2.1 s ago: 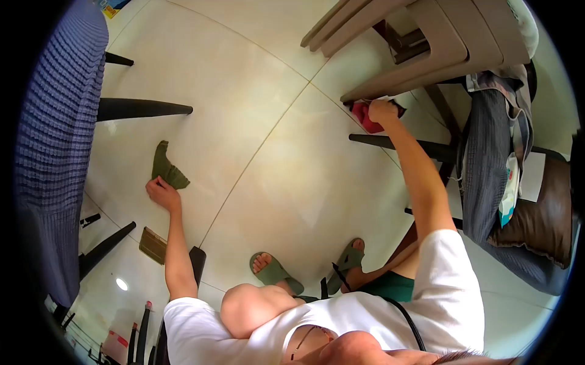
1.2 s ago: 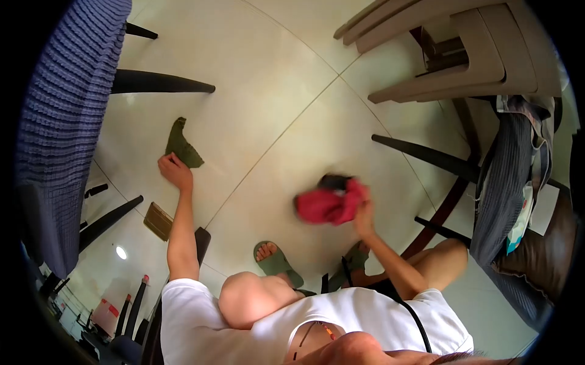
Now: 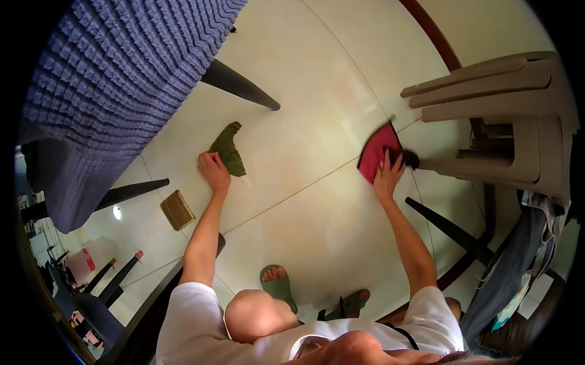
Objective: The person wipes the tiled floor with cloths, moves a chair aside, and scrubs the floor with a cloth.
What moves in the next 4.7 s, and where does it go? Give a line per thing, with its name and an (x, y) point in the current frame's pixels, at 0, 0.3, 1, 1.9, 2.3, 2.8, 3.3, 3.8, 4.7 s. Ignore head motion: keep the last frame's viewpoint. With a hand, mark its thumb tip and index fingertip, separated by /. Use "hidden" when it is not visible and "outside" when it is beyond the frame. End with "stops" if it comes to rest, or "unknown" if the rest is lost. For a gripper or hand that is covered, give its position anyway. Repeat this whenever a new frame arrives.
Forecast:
red and black cloth: (382, 152) (333, 75) (282, 223) (261, 108) (183, 174) (206, 178) (221, 218) (290, 173) (329, 105)
olive green cloth: (229, 151) (230, 150) (268, 194) (251, 214) (253, 215) (270, 226) (233, 284) (225, 279) (213, 271)
left hand: (216, 152)/(214, 156) (217, 152)/(215, 156) (263, 209)/(262, 210) (248, 204)/(244, 204) (250, 206)/(245, 208) (271, 220)/(266, 220) (228, 286)/(227, 287) (207, 255)/(201, 253) (222, 256)/(221, 258)
right hand: (378, 164)/(387, 150) (324, 90)/(331, 74) (302, 246)/(292, 235) (216, 123)/(214, 102) (191, 184)/(186, 177) (224, 186)/(219, 184) (241, 247)/(239, 242) (288, 148)/(286, 142) (332, 107)/(332, 96)

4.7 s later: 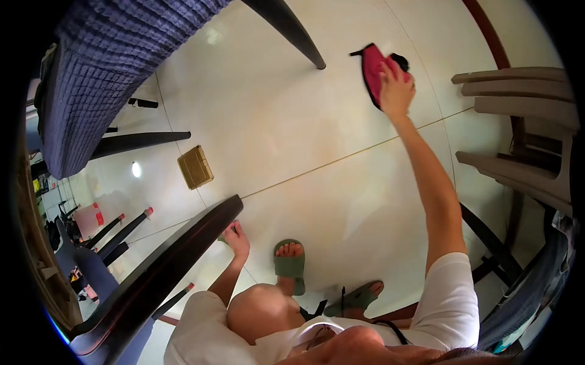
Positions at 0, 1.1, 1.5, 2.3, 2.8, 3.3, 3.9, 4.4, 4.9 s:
red and black cloth: (379, 73) (388, 158) (336, 244) (401, 229) (355, 245) (346, 247) (233, 251) (357, 287) (375, 306)
olive green cloth: (224, 237) (267, 164) (269, 160) (268, 167) (316, 287) (220, 322) (219, 293) (204, 297) (220, 268)
left hand: (237, 222)/(235, 224) (292, 168)/(289, 167) (291, 167)/(289, 167) (292, 165)/(289, 164) (301, 287)/(298, 287) (216, 330)/(212, 329) (215, 301)/(213, 298) (209, 302)/(207, 296) (213, 262)/(210, 259)
right hand: (382, 75)/(383, 64) (394, 173)/(394, 155) (346, 257)/(341, 241) (391, 245)/(395, 231) (347, 259)/(349, 248) (342, 261)/(343, 248) (239, 268)/(233, 259) (371, 305)/(374, 293) (370, 306)/(382, 306)

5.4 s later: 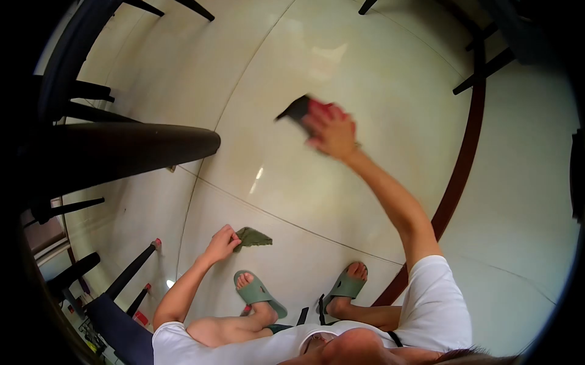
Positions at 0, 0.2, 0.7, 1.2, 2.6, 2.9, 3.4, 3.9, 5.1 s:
red and black cloth: (314, 117) (277, 202) (437, 176) (321, 195) (317, 207) (435, 152) (395, 263) (331, 210) (434, 141)
olive green cloth: (250, 239) (247, 254) (243, 257) (259, 270) (263, 286) (266, 283) (273, 270) (265, 290) (241, 212)
left hand: (239, 243)/(234, 241) (234, 265)/(230, 263) (234, 269)/(229, 267) (251, 286)/(246, 283) (252, 304)/(250, 300) (256, 296)/(252, 292) (262, 287)/(256, 282) (262, 307)/(258, 301) (233, 199)/(228, 199)
right hand: (313, 138)/(309, 119) (278, 219)/(269, 212) (441, 167)/(443, 157) (325, 214)/(315, 202) (329, 220)/(318, 210) (439, 161)/(439, 146) (389, 278)/(398, 262) (333, 229)/(325, 210) (426, 137)/(439, 139)

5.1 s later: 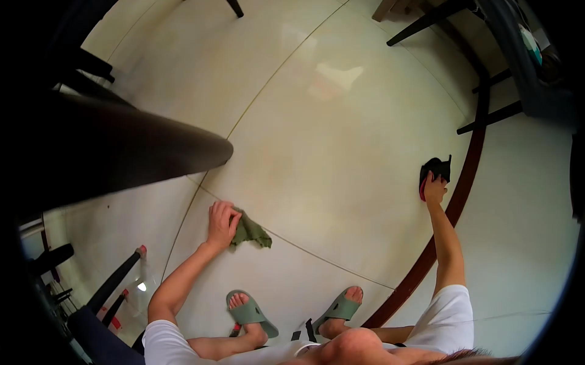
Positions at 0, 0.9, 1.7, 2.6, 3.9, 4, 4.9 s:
red and black cloth: (433, 175) (242, 86) (214, 221) (202, 180) (202, 180) (202, 180) (184, 180)
olive green cloth: (248, 231) (248, 229) (258, 262) (246, 284) stops
left hand: (239, 216)/(234, 215) (240, 215)/(235, 214) (250, 287)/(247, 282) (226, 234)/(230, 233) (185, 225)/(184, 223) (181, 236)/(184, 225) (185, 189)/(187, 168)
right hand: (429, 172)/(439, 174) (254, 100)/(235, 92) (207, 221)/(192, 207) (231, 241)/(232, 226) (284, 240)/(281, 236) (287, 238)/(283, 235) (274, 236)/(270, 233)

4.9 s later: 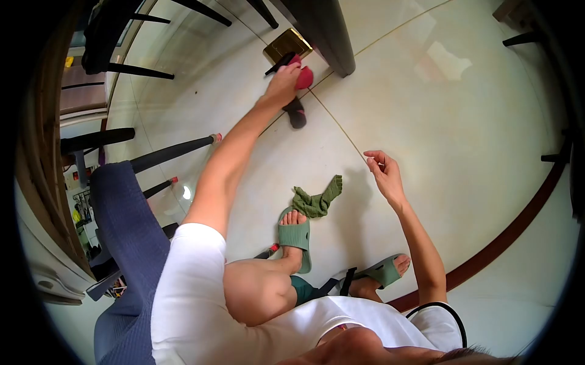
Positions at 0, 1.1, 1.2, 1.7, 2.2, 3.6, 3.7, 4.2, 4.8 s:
red and black cloth: (294, 82) (315, 94) (327, 128) (280, 177) (259, 163) stops
olive green cloth: (317, 200) (317, 200) (317, 200) (317, 200) (337, 193) (351, 185) (349, 179) (332, 149) (306, 109)
left hand: (293, 89)/(303, 70) (325, 97)/(323, 81) (335, 138)/(342, 120) (286, 185)/(294, 177) (349, 181)/(345, 176) (353, 165)/(351, 168) (354, 167)/(352, 171) (326, 141)/(327, 143) (308, 146)/(307, 128)
right hand: (370, 158)/(366, 155) (440, 184)/(433, 185) (430, 177)/(423, 179) (365, 191)/(356, 187) (371, 196)/(369, 192) (371, 175)/(370, 171) (365, 166)/(365, 161) (329, 121)/(329, 117) (296, 79)/(295, 77)

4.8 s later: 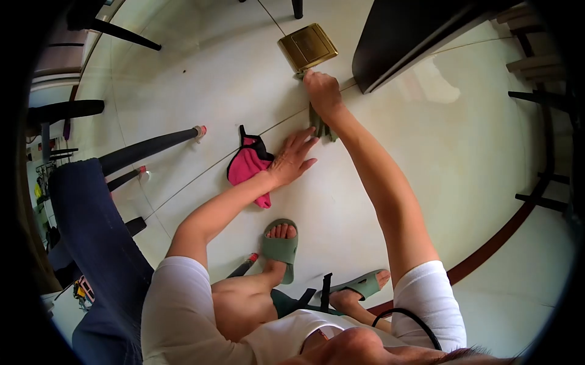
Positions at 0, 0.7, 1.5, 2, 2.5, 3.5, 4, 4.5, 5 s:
olive green cloth: (319, 119) (355, 194) (401, 233) (399, 252) (400, 249) (393, 219) (408, 282) (409, 283) (410, 274)
small metal blade: hidden hidden hidden (392, 246) (391, 242) (402, 273) (405, 284) (409, 284) (400, 268)
left hand: (312, 159)/(316, 140) (312, 157)/(316, 142) (371, 238)/(381, 235) (360, 234)/(368, 234) (358, 227)/(367, 227) (351, 209)/(362, 211) (361, 211)/(370, 211) (357, 206)/(366, 206) (363, 209)/(373, 210)
right hand: (313, 82)/(312, 80) (375, 201)/(374, 196) (390, 240)/(390, 227) (393, 256)/(393, 247) (393, 251)/(391, 245) (380, 216)/(377, 211) (405, 289)/(404, 287) (408, 288)/(407, 287) (401, 271)/(400, 273)

